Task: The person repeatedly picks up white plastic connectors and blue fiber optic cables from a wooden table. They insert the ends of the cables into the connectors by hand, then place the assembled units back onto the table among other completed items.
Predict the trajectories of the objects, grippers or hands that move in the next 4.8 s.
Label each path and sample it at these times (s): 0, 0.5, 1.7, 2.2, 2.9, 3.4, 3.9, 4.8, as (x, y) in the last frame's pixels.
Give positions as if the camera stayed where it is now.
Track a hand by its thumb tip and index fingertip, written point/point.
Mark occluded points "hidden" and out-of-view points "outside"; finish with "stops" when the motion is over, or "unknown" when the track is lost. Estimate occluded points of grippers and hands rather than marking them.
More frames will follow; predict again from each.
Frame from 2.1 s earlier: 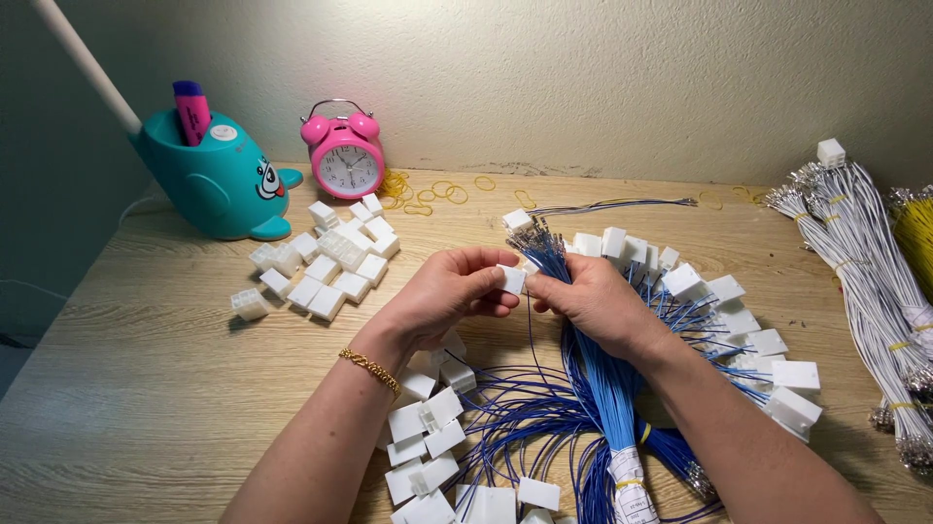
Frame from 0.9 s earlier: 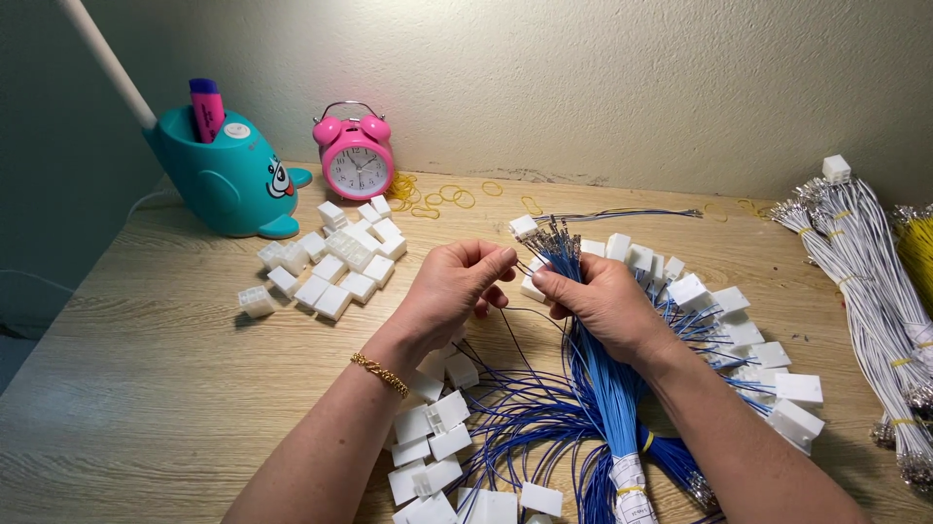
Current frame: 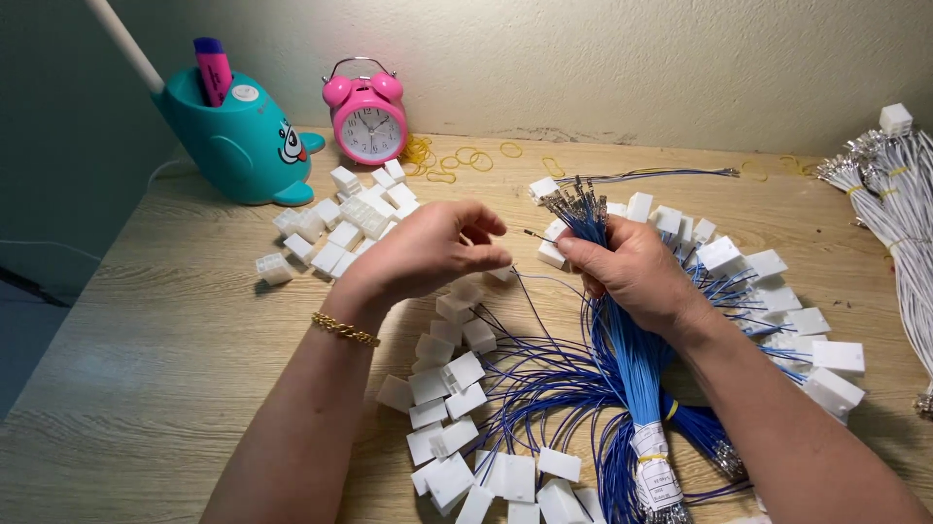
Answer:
white plastic connector: (466, 291) (474, 292) (503, 260) (507, 257) (515, 260) stops
left hand: (510, 257)/(500, 235) (469, 302)/(473, 288) (502, 273)/(509, 245) (497, 255)/(510, 239) (507, 260)/(513, 244) (511, 262)/(515, 246) (516, 265)/(521, 249) (519, 262)/(535, 245)
right hand: (558, 242)/(567, 246) (554, 250)/(563, 255) (554, 267)/(556, 275) (562, 274)/(565, 283) (550, 270)/(559, 278) (551, 260)/(557, 267) (554, 256)/(563, 263) (558, 255)/(563, 260)

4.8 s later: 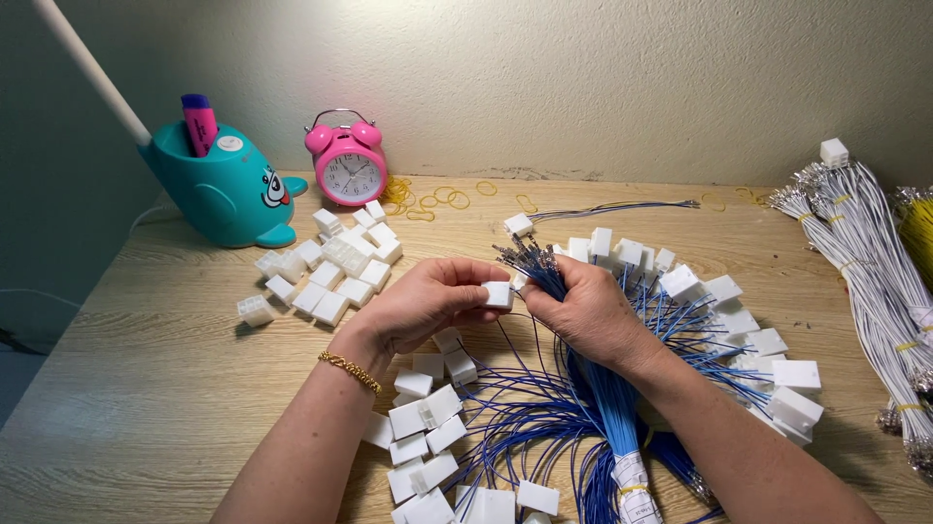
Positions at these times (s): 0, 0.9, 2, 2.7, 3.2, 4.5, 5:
white plastic connector: (497, 295) (498, 290) hidden (470, 305) hidden hidden hidden
white plastic connector: (446, 339) (446, 339) (446, 339) (455, 326) (484, 294) (493, 293) (480, 292)
left hand: (494, 296)/(509, 279) (489, 289)/(505, 272) (476, 311)/(470, 290) (447, 346)/(461, 323) (478, 316)/(481, 288) (496, 311)/(500, 279) (492, 257)/(493, 248)
right hand: (530, 288)/(534, 293) (529, 276)/(537, 288) (526, 286)/(531, 285) (530, 294)/(527, 295) (523, 305)/(526, 308) (520, 289)/(532, 299) (520, 284)/(541, 302)

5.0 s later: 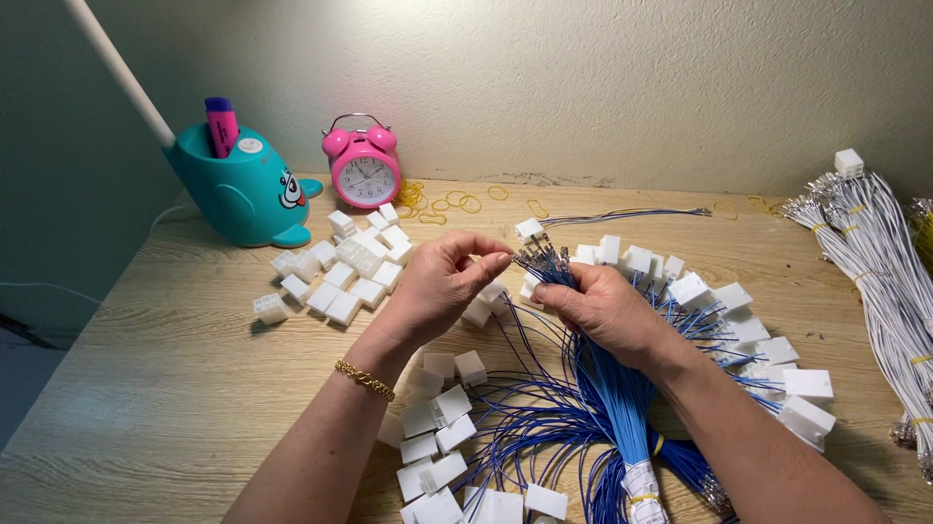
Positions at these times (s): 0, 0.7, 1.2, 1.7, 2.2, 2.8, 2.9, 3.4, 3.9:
white plastic connector: (471, 368) (471, 368) (471, 368) (488, 321) (492, 292) (494, 292) stops
left hand: (504, 260)/(505, 251) (509, 276)/(502, 281) (486, 362)/(468, 329) (511, 336)/(512, 329) (491, 307)/(504, 276) (498, 297)/(505, 278) (499, 322)/(508, 284) (499, 276)/(498, 298) (498, 273)/(490, 306)
right hand: (532, 287)/(552, 306) (535, 290)/(545, 291) (539, 289)/(550, 293) (540, 293)/(550, 300) (547, 296)/(554, 305) (546, 297)/(551, 302) (548, 296)/(552, 302) (550, 303)/(549, 307) (552, 296)/(553, 304)

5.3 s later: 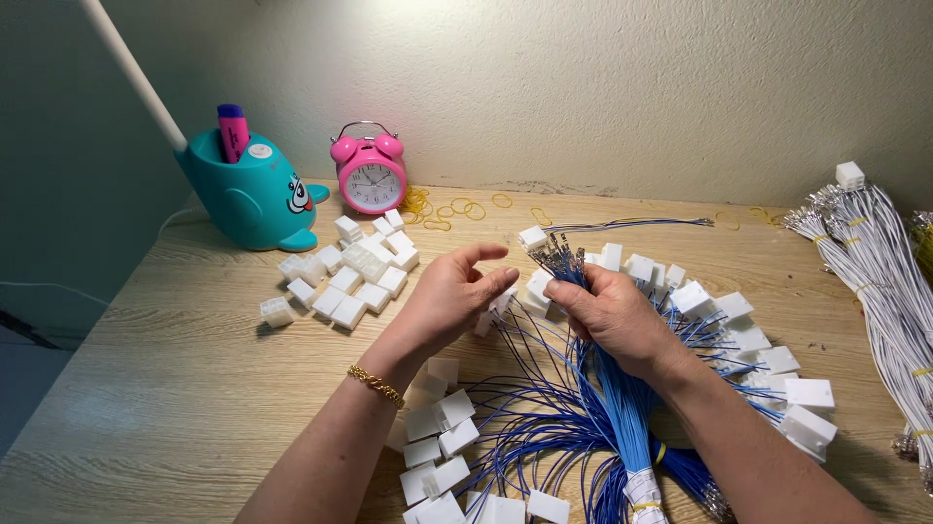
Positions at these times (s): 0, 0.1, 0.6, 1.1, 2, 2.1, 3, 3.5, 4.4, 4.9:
white plastic connector: hidden hidden hidden hidden hidden hidden hidden (517, 327) (477, 310) (488, 307)
left hand: (514, 270)/(507, 260) (519, 261)/(516, 253) (516, 271)/(515, 271) (464, 363)/(462, 342) (494, 390)/(476, 382) (508, 389)/(484, 381) (504, 379)/(494, 381) (502, 343)/(492, 338) (472, 309)/(494, 290) (479, 308)/(500, 293)
right hand: (548, 284)/(561, 299) (544, 285)/(559, 303) (546, 283)/(559, 301) (541, 294)/(557, 302) (544, 294)/(558, 303) (542, 293)/(559, 304) (539, 293)/(553, 302) (533, 297)/(547, 304) (537, 325)/(541, 326) (538, 322)/(540, 327)

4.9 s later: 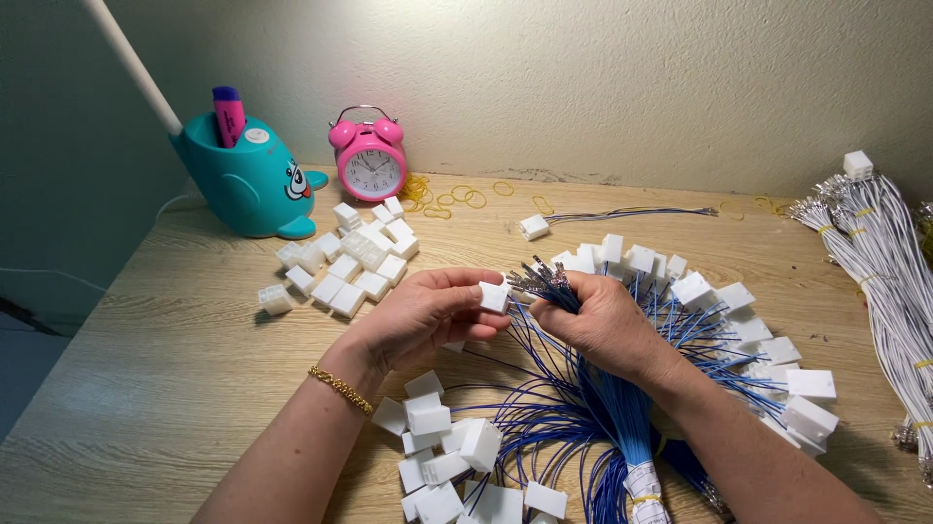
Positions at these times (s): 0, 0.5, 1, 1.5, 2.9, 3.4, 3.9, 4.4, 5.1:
white plastic connector: (455, 345) (455, 345) (455, 345) (455, 345) (455, 345) (452, 337) (472, 318) (477, 310) (484, 317)
left hand: (482, 297)/(503, 283) (501, 298)/(515, 281) (501, 284)/(505, 258) (515, 271)/(517, 267) (447, 317)/(443, 302) (444, 354)/(448, 322) (484, 327)/(457, 326) (477, 316)/(479, 296) (484, 306)/(486, 289)
right hand: (541, 312)/(543, 317) (535, 310)/(544, 316) (545, 285)/(557, 297) (539, 296)/(547, 304) (541, 295)/(552, 300) (534, 312)/(552, 325) (524, 317)/(532, 335) (535, 300)/(537, 307) (533, 314)/(528, 319)

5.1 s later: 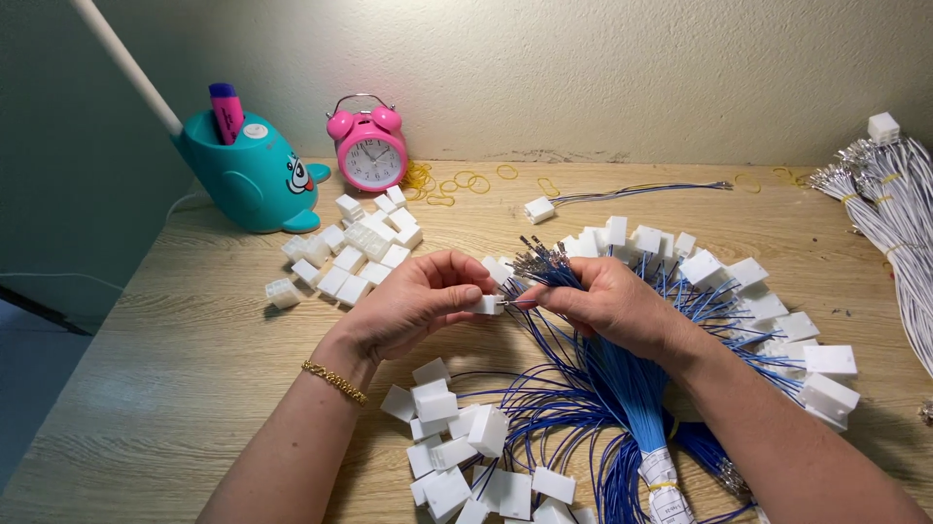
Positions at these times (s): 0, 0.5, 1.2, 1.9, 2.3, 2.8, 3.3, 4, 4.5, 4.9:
white plastic connector: (485, 304) (486, 316) (489, 300) (492, 297) (493, 299) (498, 296) (502, 292) (491, 294) (491, 294) hidden
left hand: (486, 292)/(489, 276) (485, 294)/(498, 285) (488, 304)/(490, 270) (493, 305)/(491, 269) (493, 305)/(491, 269) (502, 301)/(496, 266) (510, 303)/(501, 267) (510, 260)/(513, 258) (507, 263)/(512, 259) (509, 276)/(512, 264)
right hand: (535, 299)/(532, 304) (520, 294)/(525, 300) (534, 293)/(561, 309) (539, 291)/(567, 315) (536, 291)/(564, 314) (532, 289)/(556, 310) (525, 296)/(544, 310) (517, 287)/(521, 292) (526, 286)/(532, 285) (541, 277)/(551, 281)

